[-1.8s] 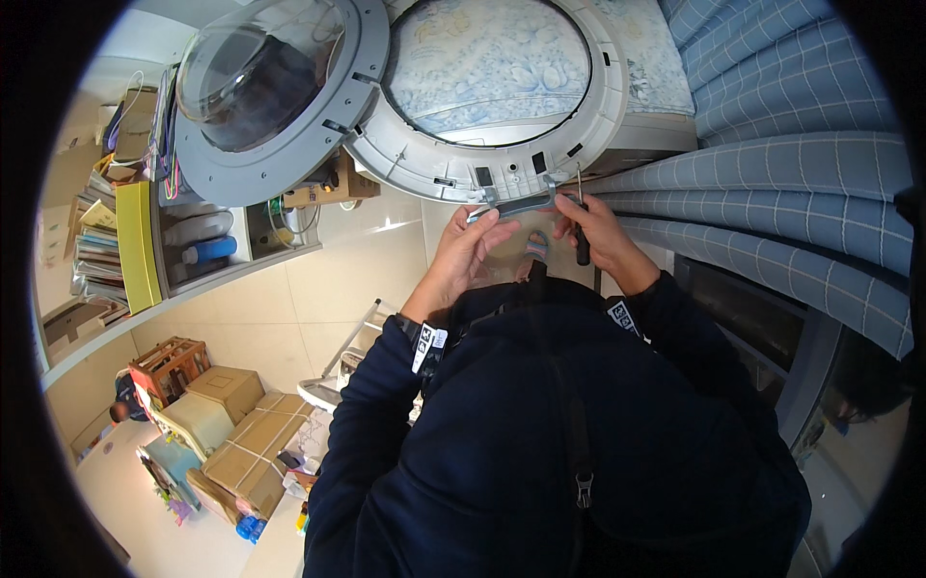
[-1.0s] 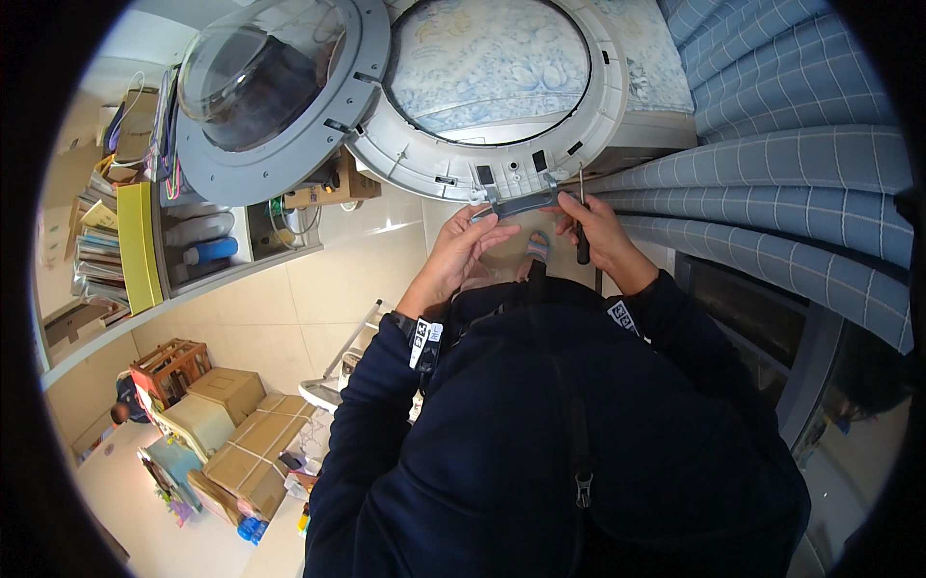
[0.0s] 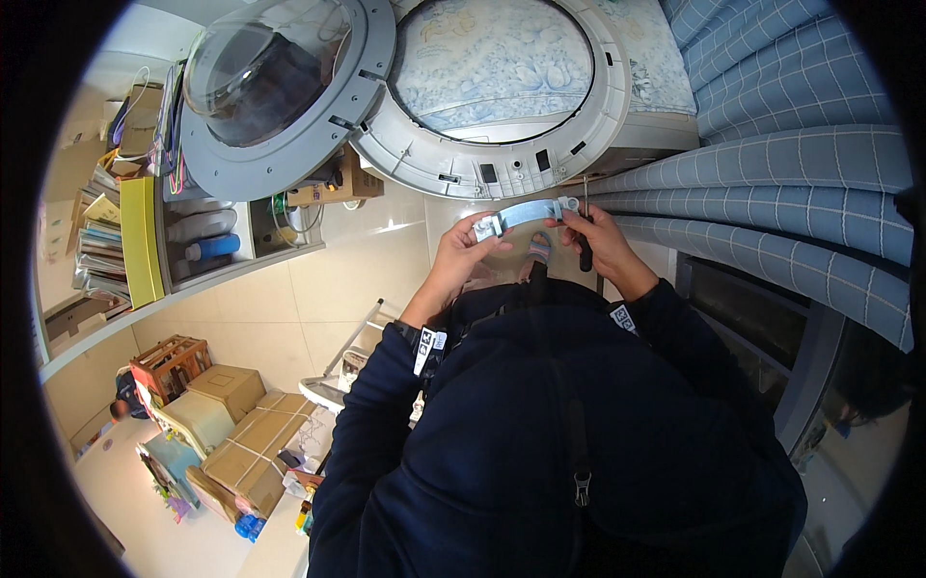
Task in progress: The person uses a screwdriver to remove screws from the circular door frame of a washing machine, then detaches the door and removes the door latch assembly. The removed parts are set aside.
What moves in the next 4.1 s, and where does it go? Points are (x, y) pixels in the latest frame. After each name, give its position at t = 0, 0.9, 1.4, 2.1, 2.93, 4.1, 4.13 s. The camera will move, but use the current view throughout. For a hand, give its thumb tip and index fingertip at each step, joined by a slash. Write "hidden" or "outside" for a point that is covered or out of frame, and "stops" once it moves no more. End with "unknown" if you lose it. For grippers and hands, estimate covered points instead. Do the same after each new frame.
curved metal door hinge bracket: (527, 212) (526, 218) (524, 218) (523, 233) (527, 233) (493, 237) (492, 237)
black-handled screwdriver: (586, 234) (590, 234) (594, 235) (596, 211) (593, 217) (535, 204) (534, 204)
left hand: (497, 238)/(499, 216) (500, 251)/(497, 219) (497, 254)/(493, 218) (488, 252)/(488, 211) (494, 246)/(505, 256) (487, 252)/(502, 249) (487, 251)/(502, 248)
right hand: (565, 211)/(560, 212) (569, 215)/(557, 204) (574, 208)/(556, 209) (574, 239)/(555, 196) (570, 208)/(569, 217) (525, 215)/(520, 220) (525, 214)/(521, 219)

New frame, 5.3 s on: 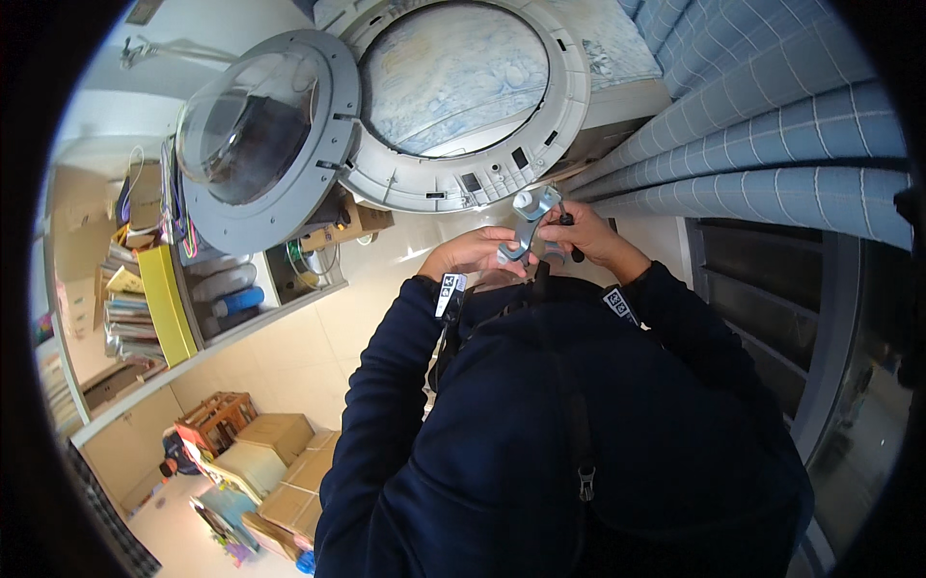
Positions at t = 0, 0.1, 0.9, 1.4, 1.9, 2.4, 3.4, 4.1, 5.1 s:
curved metal door hinge bracket: (527, 227) (531, 228) (521, 222) (515, 216) (516, 210) (511, 212) (511, 209) stops
black-handled screwdriver: (569, 225) (571, 227) (554, 234) (544, 234) (536, 234) (532, 238) (528, 233) (527, 234) (535, 237)
left hand: (514, 243)/(533, 243) (518, 243)/(536, 245) (462, 231)/(481, 235) (469, 243)/(471, 227) (478, 231)/(481, 205) (472, 235)/(479, 209) (476, 229)/(475, 209) (468, 212)/(467, 193) (466, 213)/(467, 197)
right hand: (540, 232)/(536, 224) (540, 232)/(539, 224) (527, 220)/(532, 221) (527, 209)/(523, 207) (526, 204)/(522, 207) (525, 206)/(520, 212) (526, 198)/(514, 208) stops

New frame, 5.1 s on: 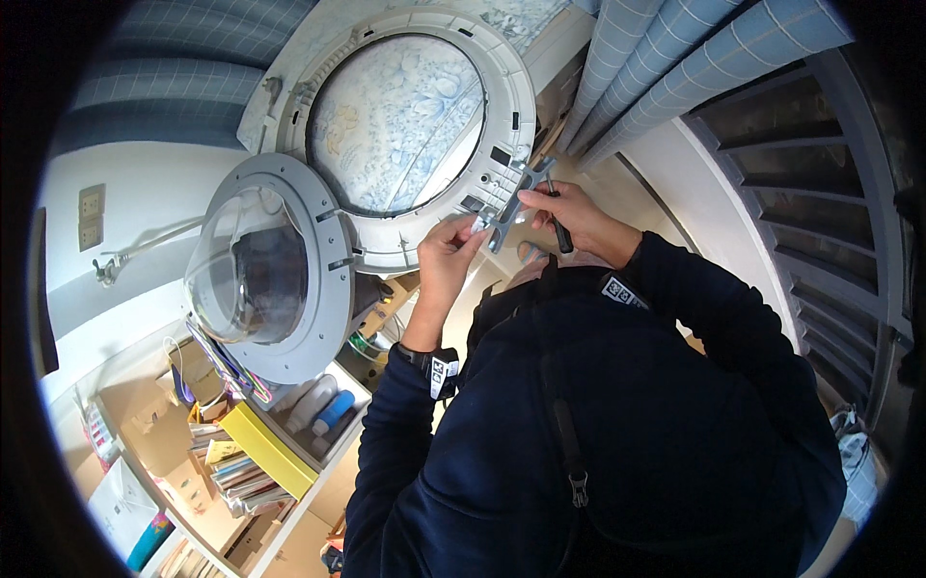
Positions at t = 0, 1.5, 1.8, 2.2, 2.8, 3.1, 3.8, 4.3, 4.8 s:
curved metal door hinge bracket: (514, 205) (507, 195) (515, 198) (521, 202) (528, 203) (541, 205) (544, 205) (546, 204) (547, 197)
black-handled screwdriver: (557, 218) (550, 210) (556, 215) (561, 218) (569, 206) (577, 203) (577, 203) (575, 196) (575, 192)
left hand: (483, 234)/(475, 219) (477, 227)/(473, 219) (482, 232)/(473, 218) (494, 237)/(478, 217) (506, 153)/(499, 151) (537, 154)/(512, 163) (536, 156)/(520, 167) (538, 161)/(513, 177) (536, 141)/(523, 166)
right hand: (521, 193)/(525, 200) (508, 179)/(514, 194) (521, 182)/(519, 198) (529, 190)/(530, 201) (533, 190)/(542, 198) (542, 188)/(550, 196) (543, 190)/(552, 196) (537, 192)/(547, 197) (537, 184)/(546, 190)

